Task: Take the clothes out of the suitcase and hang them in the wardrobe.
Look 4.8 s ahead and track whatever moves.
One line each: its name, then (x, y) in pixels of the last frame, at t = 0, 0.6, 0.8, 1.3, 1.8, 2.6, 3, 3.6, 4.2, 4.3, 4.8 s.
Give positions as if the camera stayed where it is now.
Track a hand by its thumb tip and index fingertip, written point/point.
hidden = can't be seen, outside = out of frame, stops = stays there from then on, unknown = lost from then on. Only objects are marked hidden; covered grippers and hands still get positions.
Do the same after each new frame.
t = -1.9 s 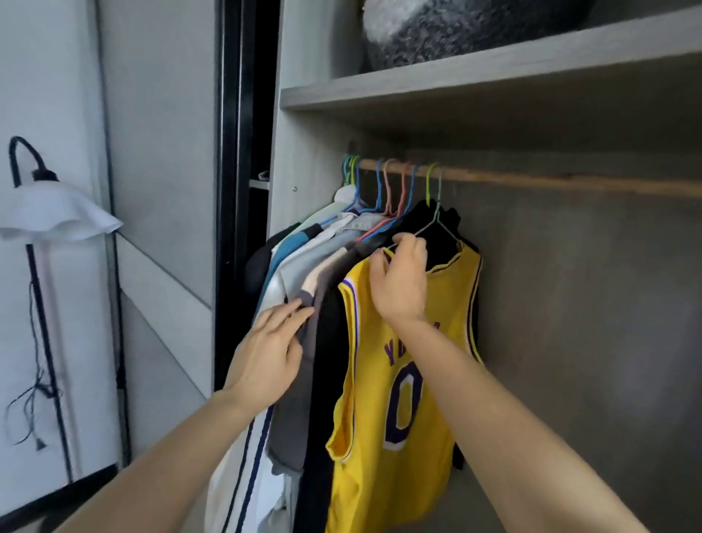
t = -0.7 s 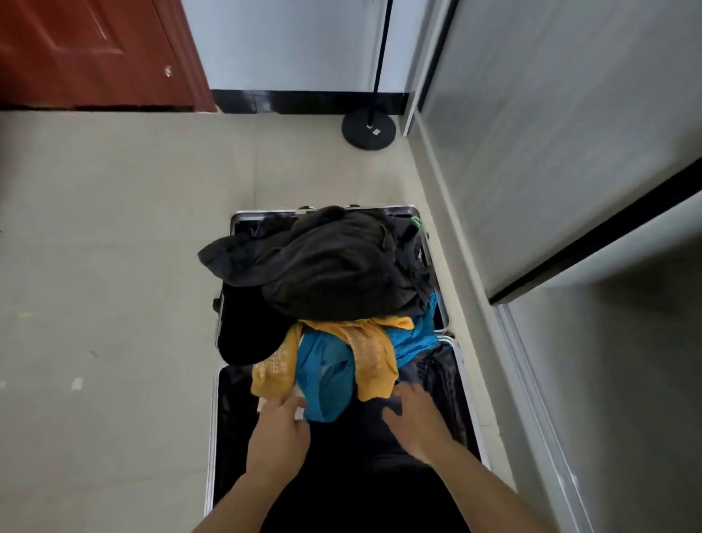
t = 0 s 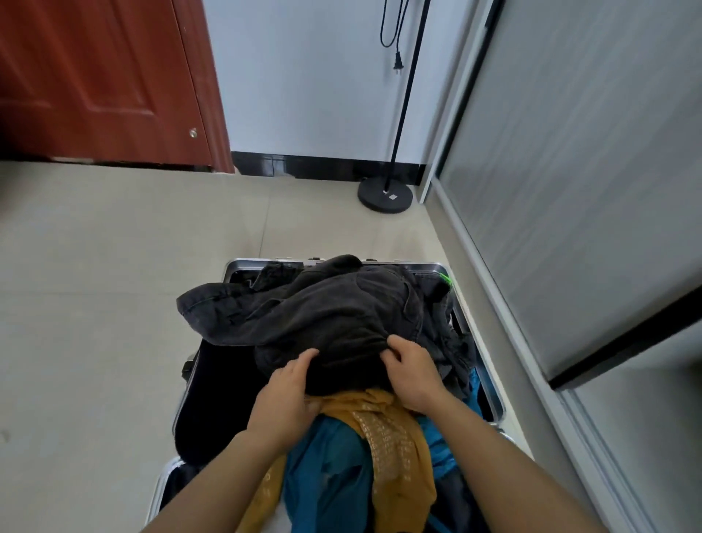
dark gray denim jacket: (335, 319) (431, 111) outside hidden hidden hidden hidden hidden hidden hidden hidden
left hand: (325, 392)/(316, 342) outside unknown
right hand: (383, 346)/(391, 362) outside unknown

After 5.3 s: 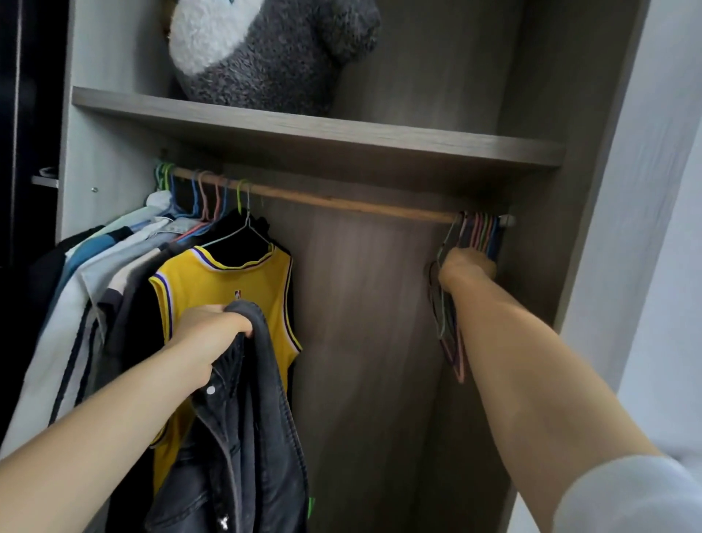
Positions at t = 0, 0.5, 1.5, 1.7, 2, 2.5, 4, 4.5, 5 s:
dark gray denim jacket: (239, 434) (212, 434) outside outside outside outside hidden hidden hidden
blue wire hanger: hidden (463, 261) outside outside outside outside outside hidden outside
left hand: (248, 330)/(252, 320) (229, 336)/(233, 322) (88, 475)/(97, 467) (31, 512)/outside outside outside outside unknown
right hand: (462, 268)/(461, 261) (449, 250)/(459, 252) (282, 515)/outside outside outside outside outside outside outside

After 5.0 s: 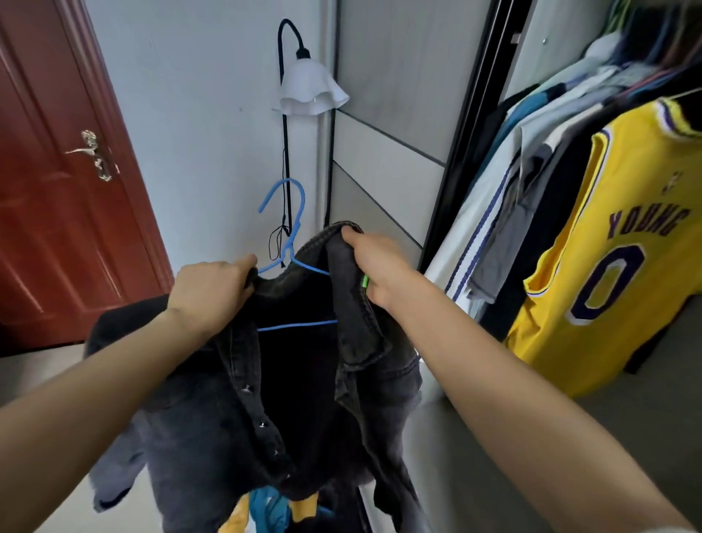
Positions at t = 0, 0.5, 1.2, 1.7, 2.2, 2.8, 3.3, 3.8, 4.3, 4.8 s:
dark gray denim jacket: (274, 390) (294, 374) (336, 339) (371, 336) (365, 320) (457, 406) outside outside outside outside
blue wire hanger: (294, 280) (303, 222) (371, 184) (406, 176) (436, 149) (479, 292) outside outside outside outside
left hand: (249, 277)/(241, 269) (272, 240)/(267, 236) (235, 214)/(234, 181) (285, 209)/(260, 208) (317, 171)/(292, 187) (400, 307)/(376, 300) (612, 351)/(601, 316) outside outside outside
right hand: (337, 231)/(332, 244) (375, 251)/(398, 259) (435, 216)/(458, 244) (470, 215)/(507, 240) (460, 212)/(488, 214) (458, 352)/(473, 348) (678, 346)/(684, 370) outside outside outside

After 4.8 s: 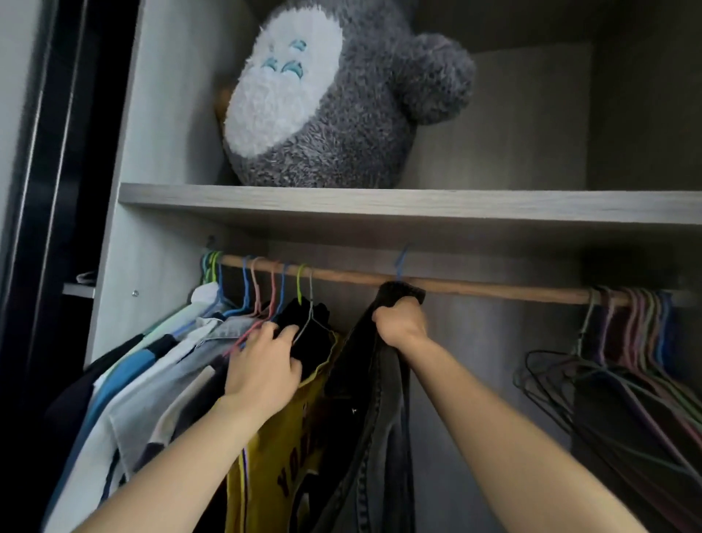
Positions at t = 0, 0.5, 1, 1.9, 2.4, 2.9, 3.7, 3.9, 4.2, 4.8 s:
dark gray denim jacket: (367, 423) (321, 430) (303, 502) hidden hidden hidden hidden hidden hidden hidden
blue wire hanger: (400, 267) (340, 290) (340, 294) hidden hidden hidden hidden hidden hidden hidden
left hand: (295, 350)/(296, 317) (267, 352)/(280, 343) (235, 432)/(242, 393) outside unknown
right hand: (380, 309)/(387, 315) (315, 327)/(321, 337) (314, 366)/(312, 366) outside unknown

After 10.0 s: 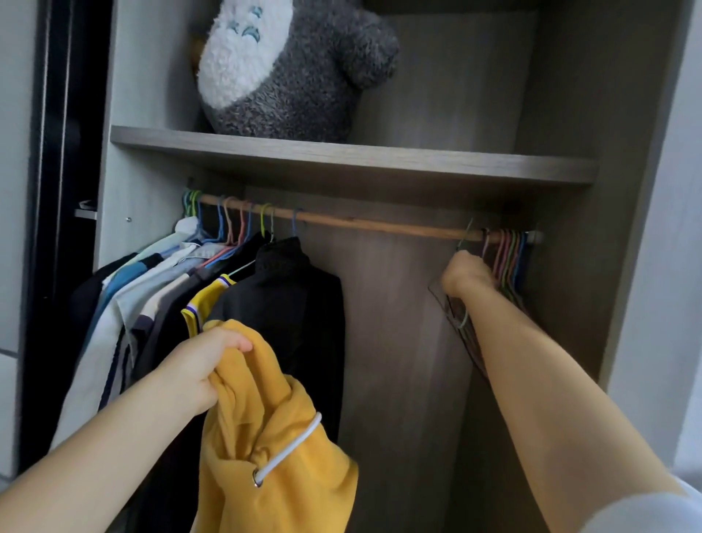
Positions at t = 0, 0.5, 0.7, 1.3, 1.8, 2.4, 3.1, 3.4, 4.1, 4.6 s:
mustard yellow hoodie: (236, 494) (224, 508) outside outside outside outside outside hidden hidden hidden
mint green wire hanger: (461, 280) (396, 362) (354, 399) (109, 472) outside outside outside outside hidden hidden
right hand: (458, 276)/(458, 273) (375, 336)/(388, 354) (366, 349)/(361, 374) (151, 504)/outside outside outside outside outside outside outside

